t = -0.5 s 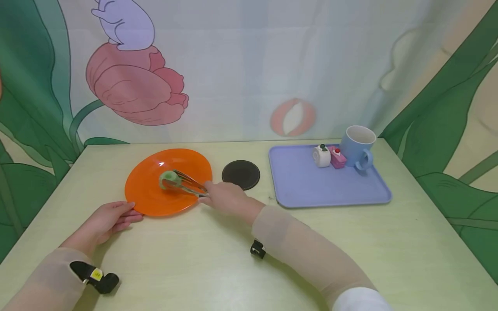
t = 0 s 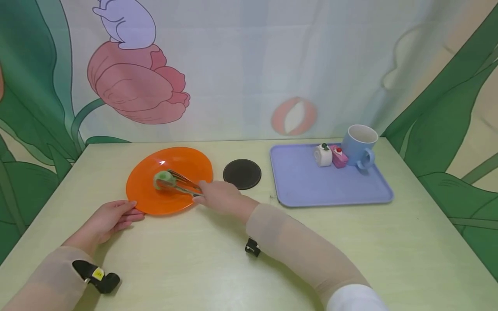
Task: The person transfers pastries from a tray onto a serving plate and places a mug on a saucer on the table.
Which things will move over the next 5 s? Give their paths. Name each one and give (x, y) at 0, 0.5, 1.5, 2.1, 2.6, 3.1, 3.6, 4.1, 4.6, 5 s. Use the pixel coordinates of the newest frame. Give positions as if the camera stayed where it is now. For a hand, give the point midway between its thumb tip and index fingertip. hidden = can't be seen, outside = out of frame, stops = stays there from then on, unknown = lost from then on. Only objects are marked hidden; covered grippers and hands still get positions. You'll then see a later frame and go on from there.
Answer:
metal serving tongs: (182, 184) (177, 188) (172, 189) (172, 189) (173, 189) (174, 189) (179, 189) (185, 188) (192, 187) (199, 186)
round green pastry: (163, 180) (158, 183) stops
right hand: (203, 195) (197, 195) (192, 196) (192, 196) (192, 197) (195, 196) (199, 195) (206, 194) (214, 194) (219, 193)

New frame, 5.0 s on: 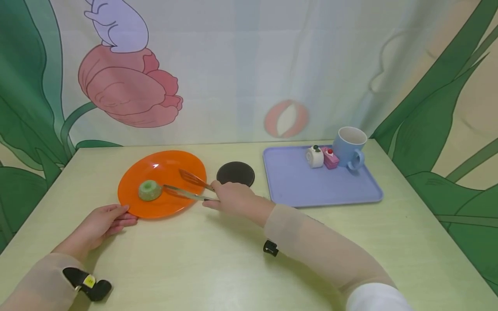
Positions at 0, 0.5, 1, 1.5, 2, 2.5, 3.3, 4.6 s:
metal serving tongs: (192, 188) (199, 188) (211, 186) (220, 184) (229, 183) (234, 183) (250, 181) (273, 176)
right hand: (212, 196) (218, 196) (229, 194) (236, 192) (243, 192) (248, 191) (262, 191) (281, 186)

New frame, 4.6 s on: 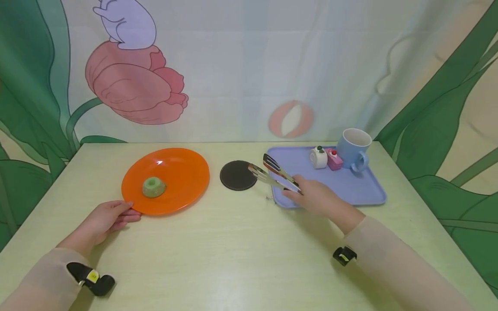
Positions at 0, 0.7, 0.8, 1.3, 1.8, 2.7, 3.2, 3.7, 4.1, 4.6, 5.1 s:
metal serving tongs: (276, 175) (290, 174) (292, 174) (301, 174) (306, 176) (320, 176) (329, 177) (335, 178) (337, 178) (335, 175) (333, 171)
right hand: (285, 186) (297, 185) (298, 185) (305, 185) (310, 185) (322, 183) (330, 184) (336, 184) (339, 184) (336, 181) (334, 178)

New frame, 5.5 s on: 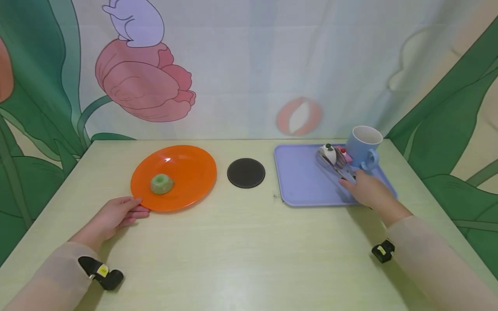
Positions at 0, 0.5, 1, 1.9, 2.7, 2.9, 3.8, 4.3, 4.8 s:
metal serving tongs: (338, 167) (337, 164) (337, 164) (340, 165) (340, 166) (340, 165) (335, 165) (330, 166) (324, 167)
white roll cake: (328, 154) (328, 153) (328, 154) (330, 154) (331, 154) (330, 154) (323, 154) (317, 154) (310, 156)
right hand: (339, 174) (337, 172) (337, 173) (339, 174) (341, 174) (341, 174) (336, 177) (332, 180) (326, 178)

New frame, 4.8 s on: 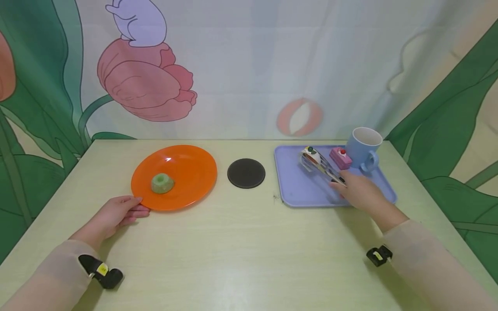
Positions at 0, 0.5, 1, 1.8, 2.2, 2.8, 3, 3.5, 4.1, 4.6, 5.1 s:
metal serving tongs: (324, 168) (320, 168) (316, 169) (310, 167) (305, 168) (298, 168) (296, 168) (290, 170) (284, 171) (280, 171) (275, 170)
white roll cake: (310, 156) (307, 156) (302, 157) (296, 157) (291, 158) (283, 159) (281, 159) (276, 160) (270, 161) (266, 161) (261, 161)
right hand: (326, 178) (323, 178) (319, 179) (316, 182) (312, 182) (305, 182) (303, 182) (298, 181) (293, 182) (289, 182) (286, 182)

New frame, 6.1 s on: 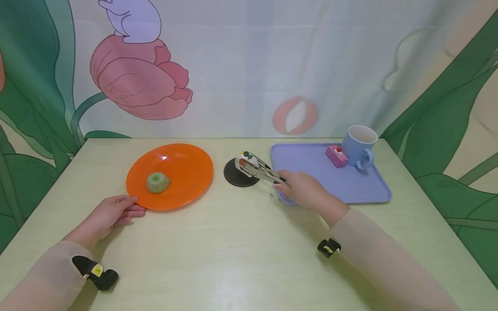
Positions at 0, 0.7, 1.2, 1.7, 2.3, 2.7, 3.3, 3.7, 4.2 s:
metal serving tongs: (261, 169) (252, 171) (248, 171) (243, 171) (238, 171) (233, 170) (230, 170) (227, 169) (224, 170)
white roll cake: (247, 161) (237, 162) (233, 163) (229, 163) (223, 164) (219, 163) (215, 163) (212, 162) (209, 162)
right hand: (274, 182) (264, 180) (260, 179) (256, 177) (250, 177) (247, 176) (244, 177) (242, 176) (239, 175)

